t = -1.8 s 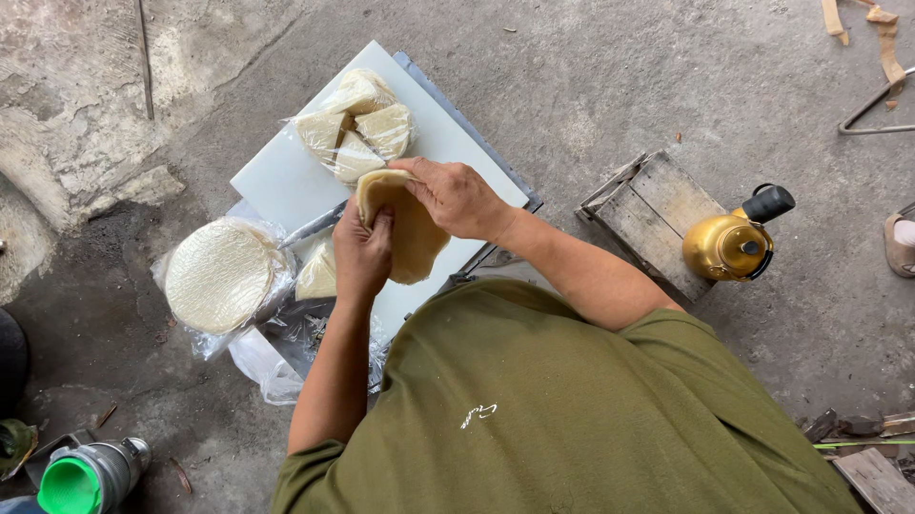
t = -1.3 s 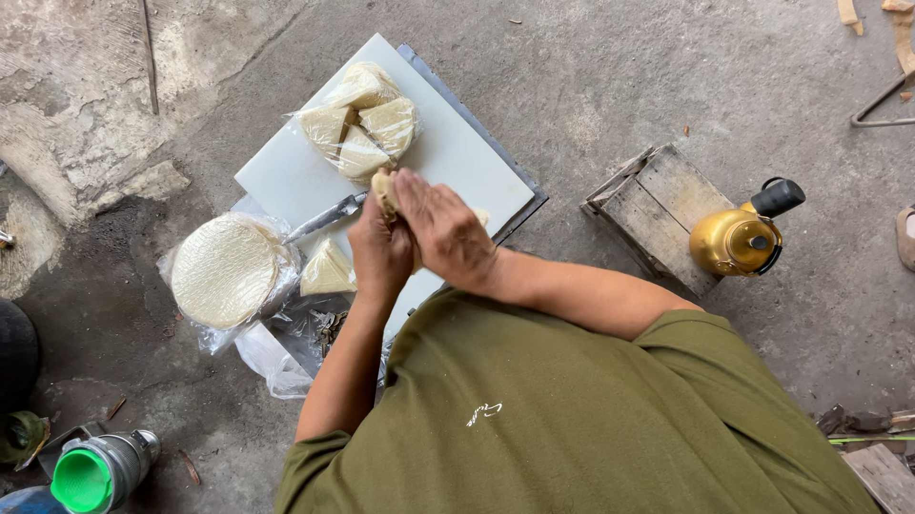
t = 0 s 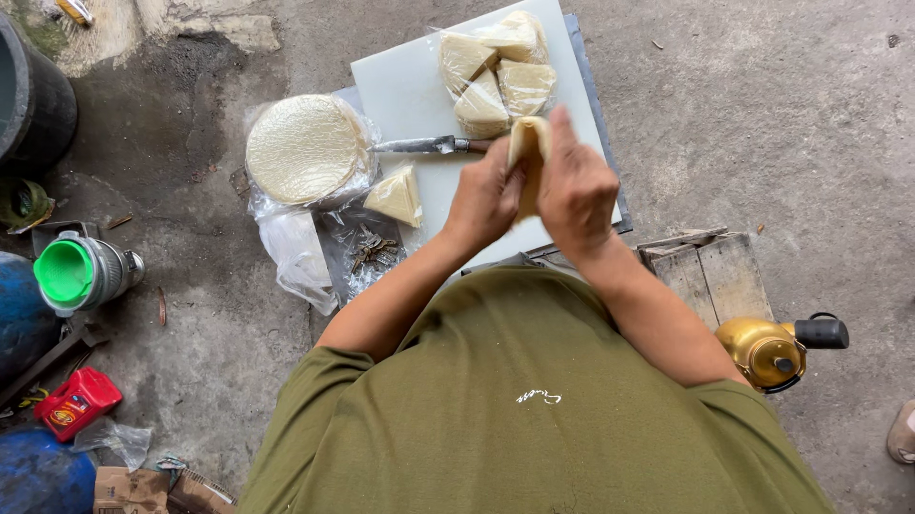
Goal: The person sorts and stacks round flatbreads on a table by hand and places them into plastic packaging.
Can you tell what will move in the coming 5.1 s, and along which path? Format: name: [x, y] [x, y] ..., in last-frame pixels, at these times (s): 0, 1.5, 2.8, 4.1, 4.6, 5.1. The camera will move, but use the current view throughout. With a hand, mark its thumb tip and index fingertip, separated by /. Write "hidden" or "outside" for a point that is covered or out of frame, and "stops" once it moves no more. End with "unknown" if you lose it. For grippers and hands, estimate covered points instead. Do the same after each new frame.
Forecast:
stack of round flatbread wrappers: [529, 160] [498, 152] [481, 187] [487, 189] [475, 186] [486, 211]
left hand: [524, 163]/[526, 133] [511, 156]/[488, 100] [472, 155]/[464, 127] [462, 188]/[467, 186] [452, 196]/[458, 196] [404, 231]/[397, 229]
right hand: [547, 154]/[557, 108] [523, 173]/[519, 134] [513, 162]/[498, 135] [491, 135]/[504, 113] [480, 176]/[482, 179] [541, 205]/[546, 193]

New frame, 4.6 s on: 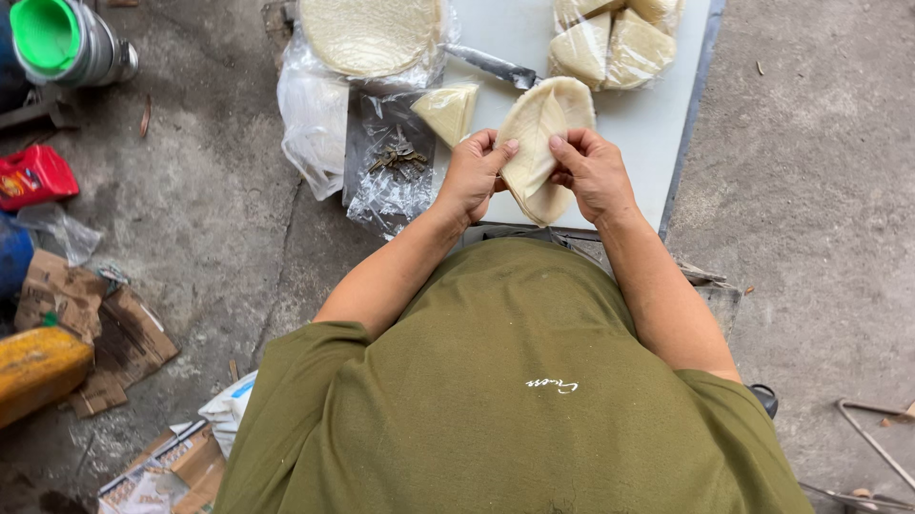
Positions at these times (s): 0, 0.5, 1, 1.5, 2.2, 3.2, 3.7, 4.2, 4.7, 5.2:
stack of round flatbread wrappers: [545, 146] [550, 167] [550, 167] [550, 167] [550, 167] [550, 167] [550, 167] [550, 167] [550, 167] [557, 153]
bunch of small dark metal pieces: [396, 157] [396, 157] hidden hidden [244, 287] hidden hidden hidden hidden hidden
left hand: [513, 142]/[516, 145] [443, 155]/[435, 149] [446, 151]/[440, 129] [440, 135]/[432, 109] [203, 305]/[206, 295] [348, 345]/[354, 331] [171, 356]/[155, 331] [356, 266]/[354, 261] [466, 197]/[461, 192] [528, 187]/[525, 169]
right hand: [556, 138]/[554, 141] [590, 193]/[598, 182] [622, 176]/[632, 184] [606, 184]/[614, 198] [564, 207]/[575, 208] [610, 191]/[603, 187] [642, 186]/[634, 179] [630, 200]/[631, 190] [640, 152]/[650, 145] [607, 139]/[623, 130]

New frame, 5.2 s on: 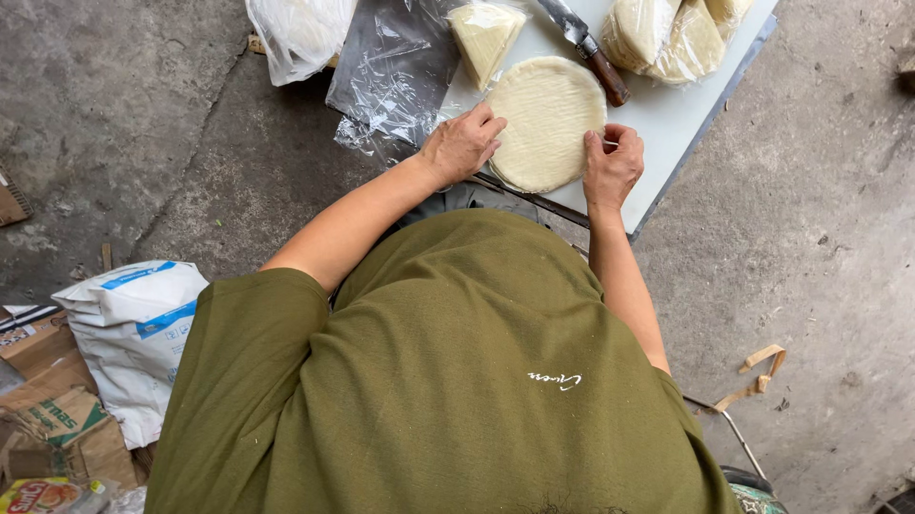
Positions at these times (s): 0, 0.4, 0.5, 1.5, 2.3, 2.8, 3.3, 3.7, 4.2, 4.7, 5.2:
stack of round flatbread wrappers: [545, 124] [549, 125] [550, 126] [572, 183] [544, 142] [549, 136] [544, 141] [543, 157] [535, 157] [512, 121] [461, 56]
left hand: [498, 146]/[504, 125] [499, 136]/[500, 106] [501, 135]/[499, 97] [520, 162]/[524, 127] [492, 140]/[496, 142] [498, 141]/[497, 146] [498, 148]/[497, 151] [517, 139]/[510, 134] [500, 142]/[505, 134] [473, 106]/[468, 97] [421, 57]/[413, 54]
right hand: [590, 133]/[606, 131] [588, 130]/[612, 129] [584, 129]/[611, 129] [603, 190]/[611, 177] [508, 163]/[517, 158] [506, 157]/[517, 156] [532, 146]/[527, 151] [527, 148]/[533, 150] [589, 167]/[577, 172] [611, 186]/[606, 194] [605, 176]/[623, 178]

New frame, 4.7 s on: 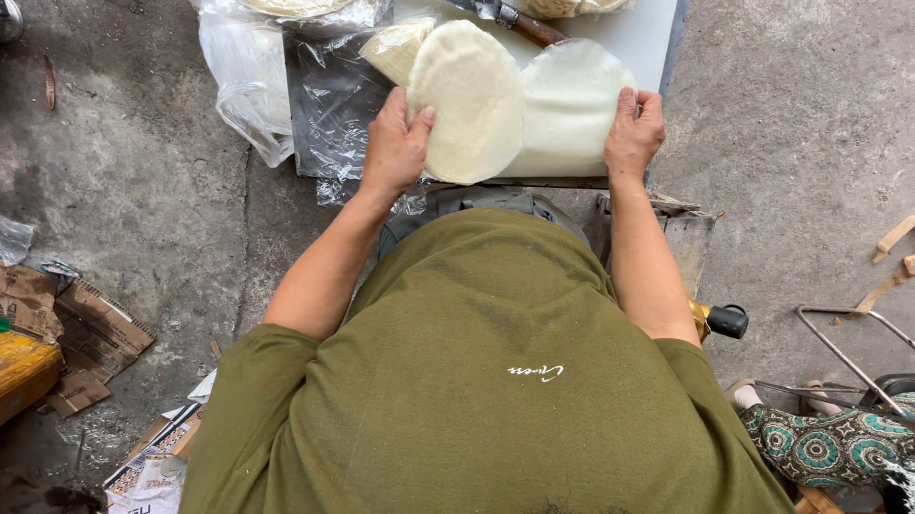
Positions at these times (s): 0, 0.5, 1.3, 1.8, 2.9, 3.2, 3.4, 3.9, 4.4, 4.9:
stack of round flatbread wrappers: [466, 101] [362, 93] [254, 180] [297, 141] [451, 66] [451, 70] [451, 71] [452, 74] [442, 77] [444, 97]
knife with wooden handle: [508, 16] [508, 16] outside outside outside stops
left hand: [429, 108]/[423, 102] [338, 112]/[335, 111] [242, 216]/[246, 205] [274, 171]/[273, 148] [430, 94]/[439, 89] [435, 96]/[442, 89] [440, 99]/[443, 90] [456, 115]/[450, 111] [442, 93]/[438, 96] [418, 100]/[423, 104]
right hand: [628, 90]/[629, 99] [609, 86]/[631, 77] [553, 40]/[581, 9] outside [461, 107]/[464, 89] [457, 118]/[463, 103] [463, 111]/[462, 102] [465, 103]/[464, 98] [460, 105]/[468, 103] [483, 100]/[490, 94]

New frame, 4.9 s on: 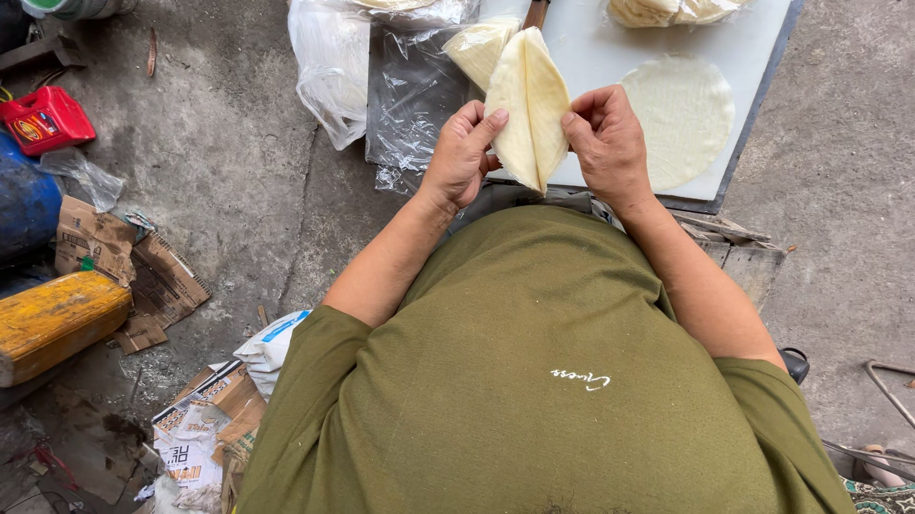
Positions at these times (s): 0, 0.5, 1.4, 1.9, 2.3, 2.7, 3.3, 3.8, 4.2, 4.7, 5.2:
stack of round flatbread wrappers: [528, 109] [541, 107] [539, 107] [545, 112] [546, 118] [548, 119] [555, 105] [544, 113] [467, 116] [547, 125] [514, 134]
left hand: [501, 110]/[504, 113] [533, 141]/[533, 109] [516, 114]/[519, 122] [518, 122]/[523, 129] [524, 136]/[526, 140] [505, 136]/[508, 136] [540, 120]/[532, 129] [432, 103]/[444, 90] [465, 104]/[479, 94] [482, 105]/[522, 99] [468, 124]/[485, 110]
right hand: [567, 115]/[576, 109] [540, 130]/[548, 131] [554, 131]/[551, 141] [567, 137]/[566, 140] [549, 146]/[558, 141] [566, 130]/[569, 133] [547, 125]/[572, 99] [686, 102]/[668, 107] [808, 104]/[800, 121] [599, 92]/[599, 95] [533, 88]/[546, 63]

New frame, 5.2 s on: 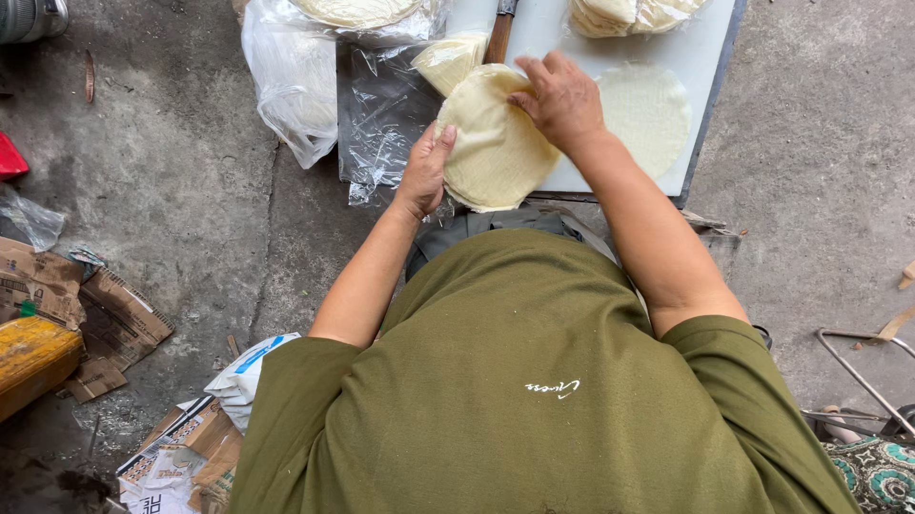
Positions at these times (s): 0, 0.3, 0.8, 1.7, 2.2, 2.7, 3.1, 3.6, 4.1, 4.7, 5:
stack of round flatbread wrappers: [496, 137] [511, 133] [518, 125] [509, 124] stops
single thin round wrapper: hidden hidden hidden [536, 122] [602, 129] [777, 140] [680, 103] [647, 115] stops
left hand: [450, 128]/[465, 113] [460, 131]/[486, 124] [493, 140]/[489, 107] [475, 116]/[483, 111] [469, 113]/[477, 115] stops
right hand: [514, 91]/[525, 67] [494, 127]/[506, 130] [496, 127]/[496, 126] [540, 116]/[537, 116] [657, 102]/[635, 118] [844, 121]/[814, 127] [628, 138]/[643, 118] [659, 124]/[676, 114] [679, 131]/[687, 136] [671, 161]/[691, 156] [611, 118]/[649, 79]

